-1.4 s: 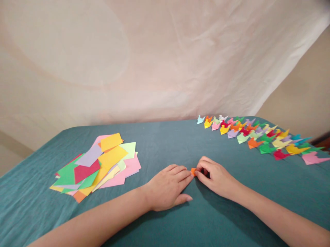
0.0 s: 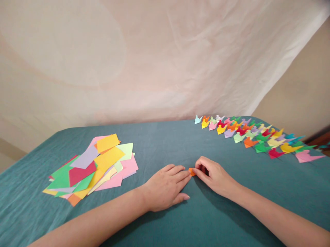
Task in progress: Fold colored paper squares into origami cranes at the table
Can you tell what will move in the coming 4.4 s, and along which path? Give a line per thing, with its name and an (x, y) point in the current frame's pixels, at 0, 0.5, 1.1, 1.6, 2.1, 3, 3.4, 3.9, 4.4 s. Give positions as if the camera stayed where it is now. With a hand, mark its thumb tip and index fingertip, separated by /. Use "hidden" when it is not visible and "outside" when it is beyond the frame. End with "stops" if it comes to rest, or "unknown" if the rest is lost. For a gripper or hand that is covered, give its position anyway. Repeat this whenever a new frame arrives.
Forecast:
left hand: (191, 199)/(194, 178) (191, 199)/(193, 177) (190, 197)/(194, 177) (187, 193)/(189, 183) (189, 194)/(196, 176) (194, 197)/(193, 180) (191, 198)/(191, 183) (185, 189)/(188, 184) (184, 185)/(188, 182)
right hand: (196, 169)/(198, 172) (203, 183)/(193, 178) (203, 179)/(192, 176) (205, 178)/(193, 177) (204, 179)/(194, 178) (205, 179)/(192, 175) (205, 176)/(194, 170) (207, 169)/(194, 169) (190, 175)/(191, 170)

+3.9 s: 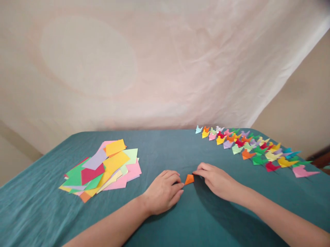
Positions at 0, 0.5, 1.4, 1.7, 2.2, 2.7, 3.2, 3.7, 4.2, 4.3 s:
left hand: (183, 193)/(186, 188) (182, 189)/(186, 187) (189, 178)/(187, 183) (189, 179)/(185, 185) (189, 181)/(186, 187) (188, 178)/(186, 181) stops
right hand: (204, 177)/(192, 176) (188, 181)/(190, 176) (190, 181)/(190, 177) (191, 178)/(195, 185) (192, 176)/(195, 184) (191, 178)/(193, 185) (191, 180)/(192, 181) (192, 179)/(189, 179) (193, 181)/(190, 177) (192, 183)/(188, 174)

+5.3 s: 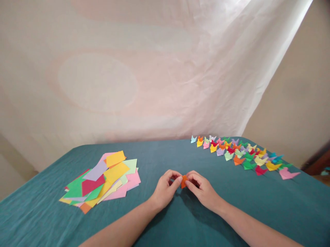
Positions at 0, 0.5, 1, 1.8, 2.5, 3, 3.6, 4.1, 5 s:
left hand: (182, 178)/(182, 180) (184, 183)/(184, 185) (181, 180)/(180, 182) (178, 182)/(181, 183) (182, 188)/(186, 189) stops
right hand: (186, 182)/(186, 186) (184, 185)/(187, 191) (186, 182)/(188, 188) (187, 184)/(185, 185) (193, 186)/(187, 185) (193, 192)/(186, 192) (193, 191)/(187, 192) stops

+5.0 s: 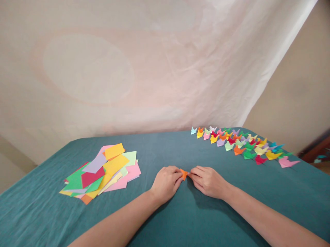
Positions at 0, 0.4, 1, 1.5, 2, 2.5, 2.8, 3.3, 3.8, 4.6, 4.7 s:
left hand: (183, 178)/(186, 178) (183, 179)/(186, 178) (182, 179)/(185, 179) (182, 179)/(185, 179) (182, 179)/(185, 178) (182, 178)/(186, 177) (181, 177)/(186, 177) (180, 177)/(184, 174) (179, 177)/(182, 174) stops
right hand: (194, 180)/(189, 178) (193, 179)/(189, 178) (193, 179)/(189, 178) (193, 179)/(189, 178) (192, 179)/(189, 178) (192, 181)/(186, 179) (191, 181)/(185, 180) (191, 181)/(184, 178) (190, 181)/(184, 178) (184, 185)/(182, 177) (184, 185)/(182, 176)

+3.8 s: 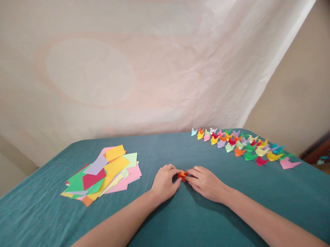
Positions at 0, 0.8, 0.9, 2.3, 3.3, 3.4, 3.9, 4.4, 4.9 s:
right hand: (190, 182)/(185, 180) (185, 187)/(183, 178) (185, 187)/(183, 178) (191, 170)/(187, 169) (187, 171)/(184, 171) (187, 171)/(185, 171) (185, 173)/(183, 172) stops

